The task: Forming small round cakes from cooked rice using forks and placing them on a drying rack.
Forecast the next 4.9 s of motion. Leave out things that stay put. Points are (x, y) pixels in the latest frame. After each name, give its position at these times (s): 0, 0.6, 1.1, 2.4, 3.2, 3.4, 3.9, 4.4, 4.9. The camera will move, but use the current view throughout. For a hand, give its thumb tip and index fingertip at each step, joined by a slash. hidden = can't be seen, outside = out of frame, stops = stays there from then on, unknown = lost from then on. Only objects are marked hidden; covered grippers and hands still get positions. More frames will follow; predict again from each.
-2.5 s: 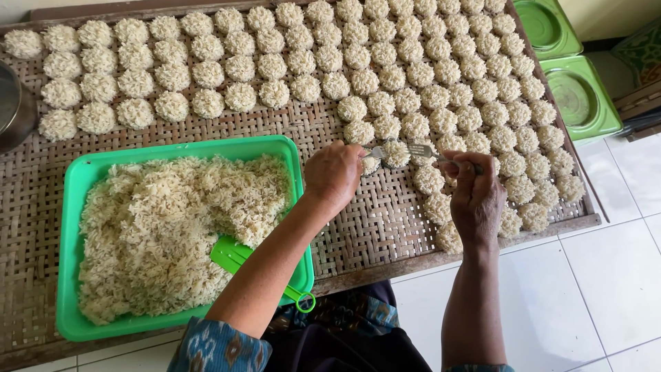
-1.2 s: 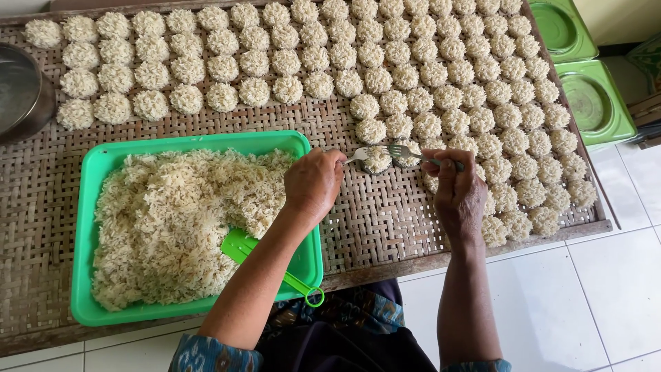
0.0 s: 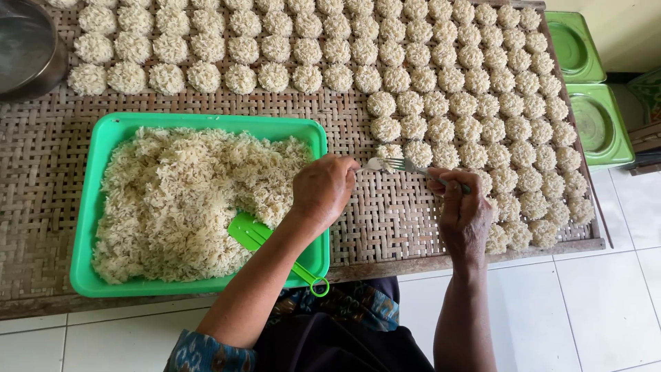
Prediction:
silver metal fork: (365, 166) (367, 165) (373, 166) (361, 152) (361, 160) (361, 161) (360, 156) (366, 163) (374, 166)
silver metal fork: (423, 173) (422, 168) (429, 168) (435, 156) (428, 155) (416, 158) (415, 166) (441, 169) (446, 170)
left hand: (346, 175)/(351, 172) (347, 172)/(353, 168) (355, 174)/(362, 170) (346, 161)/(351, 157) (343, 169)/(347, 166) (344, 169)/(348, 167) (340, 165)/(346, 163) (347, 171)/(353, 169) (356, 176)/(361, 173)
right hand: (456, 176)/(443, 178) (456, 172)/(444, 172) (461, 174)/(449, 173) (460, 158)/(450, 159) (456, 157)/(445, 159) (448, 159)/(436, 163) (447, 165)/(434, 170) (477, 171)/(465, 172) (476, 171)/(461, 170)

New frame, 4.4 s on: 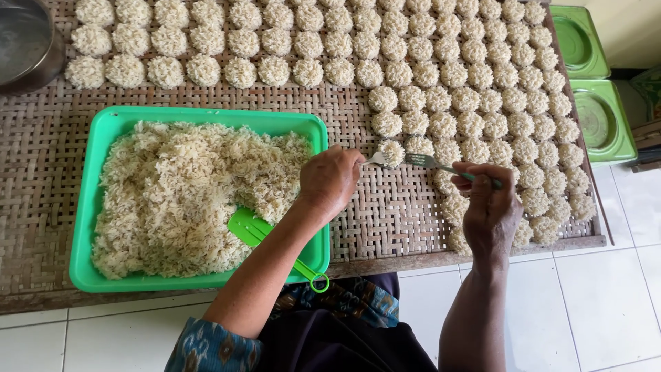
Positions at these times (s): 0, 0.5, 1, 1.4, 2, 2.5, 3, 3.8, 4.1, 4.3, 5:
silver metal fork: (370, 160) (378, 164) (357, 154) (363, 161) (363, 161) (367, 161) (360, 146) (367, 157) (370, 156) (375, 159) (378, 159)
silver metal fork: (446, 168) (451, 169) (430, 167) (420, 163) (420, 166) (415, 153) (412, 149) (439, 163) (431, 162) (447, 170) (452, 169)
left hand: (350, 169)/(357, 166) (359, 173)/(364, 170) (340, 163)/(345, 159) (343, 171)/(348, 168) (342, 170)/(349, 166) (348, 169)/(351, 169) (342, 155)/(348, 151) (348, 165)/(354, 162) (351, 165)/(357, 160) (355, 167)/(360, 163) (360, 165)/(367, 161)
right hand: (483, 171)/(470, 172) (481, 170)/(466, 170) (466, 170)/(451, 171) (449, 165)/(437, 168) (454, 167)/(441, 171) (439, 154)/(430, 155) (440, 148)/(430, 149) (471, 163)/(457, 165) (463, 164)/(448, 165) (476, 173)/(464, 174) (481, 172)/(469, 173)

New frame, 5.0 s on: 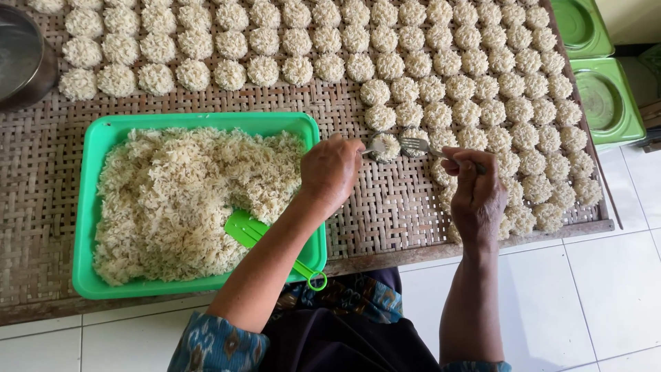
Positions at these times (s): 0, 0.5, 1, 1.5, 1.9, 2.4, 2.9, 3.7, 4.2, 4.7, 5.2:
silver metal fork: (369, 150) (367, 142) (363, 140) (345, 135) (343, 134) (346, 139) (360, 155) (356, 146) (356, 148) (365, 144) (361, 151)
silver metal fork: (439, 154) (422, 146) (430, 142) (412, 141) (400, 137) (400, 151) (432, 154) (433, 145) (432, 145) (436, 145) (430, 154)
left hand: (350, 157)/(358, 153) (348, 152)/(355, 147) (344, 148)/(351, 143) (327, 150)/(332, 142) (326, 150)/(330, 143) (330, 153)/(334, 145) (342, 164)/(348, 160) (337, 155)/(342, 151) (337, 158)/(343, 153) (350, 151)/(356, 149) (342, 159)/(347, 155)
right hand: (468, 154)/(456, 157) (450, 148)/(438, 151) (454, 142)/(444, 144) (434, 138)/(425, 141) (427, 134)/(418, 137) (426, 145)/(416, 148) (471, 152)/(456, 156) (462, 144)/(448, 145) (460, 143)/(448, 145) (466, 141)/(453, 142) (460, 152)/(449, 155)

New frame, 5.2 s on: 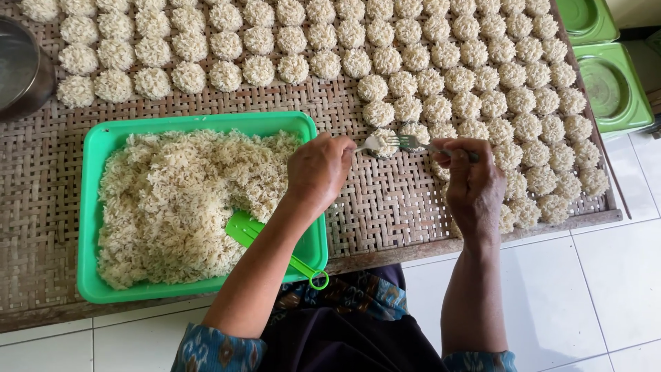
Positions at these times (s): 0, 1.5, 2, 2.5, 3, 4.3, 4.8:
silver metal fork: (431, 148) (416, 144) (425, 145) (405, 138) (421, 153) (435, 155) (425, 158)
right hand: (461, 145)/(450, 148) (445, 141)/(435, 145) (452, 145)/(442, 149) (427, 136)/(417, 136) (452, 152)/(442, 155) (463, 156)/(451, 158) (459, 158)/(447, 162)

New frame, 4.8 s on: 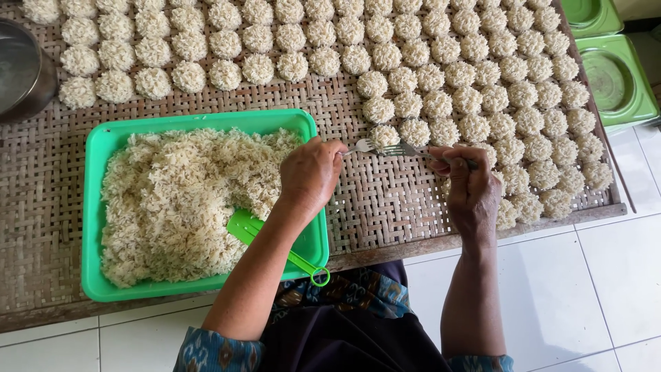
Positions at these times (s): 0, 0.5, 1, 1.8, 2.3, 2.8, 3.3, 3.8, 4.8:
silver metal fork: (354, 149) (357, 150) (364, 147) (398, 144) (391, 131) (240, 143) outside outside hidden
silver metal fork: (423, 154) (423, 148) (439, 138) (475, 144) (474, 132) (226, 206) outside (9, 108) hidden
left hand: (333, 158)/(341, 154) (337, 162)/(344, 156) (348, 157)/(354, 151) (377, 152)/(384, 147) (374, 145)/(380, 139) (226, 193)/(252, 181) outside outside outside
right hand: (458, 153)/(445, 158) (458, 146)/(444, 149) (469, 139)/(458, 138) (496, 147)/(486, 147) (509, 148)/(493, 148) (258, 242)/(230, 241) outside (37, 104)/(35, 105) outside

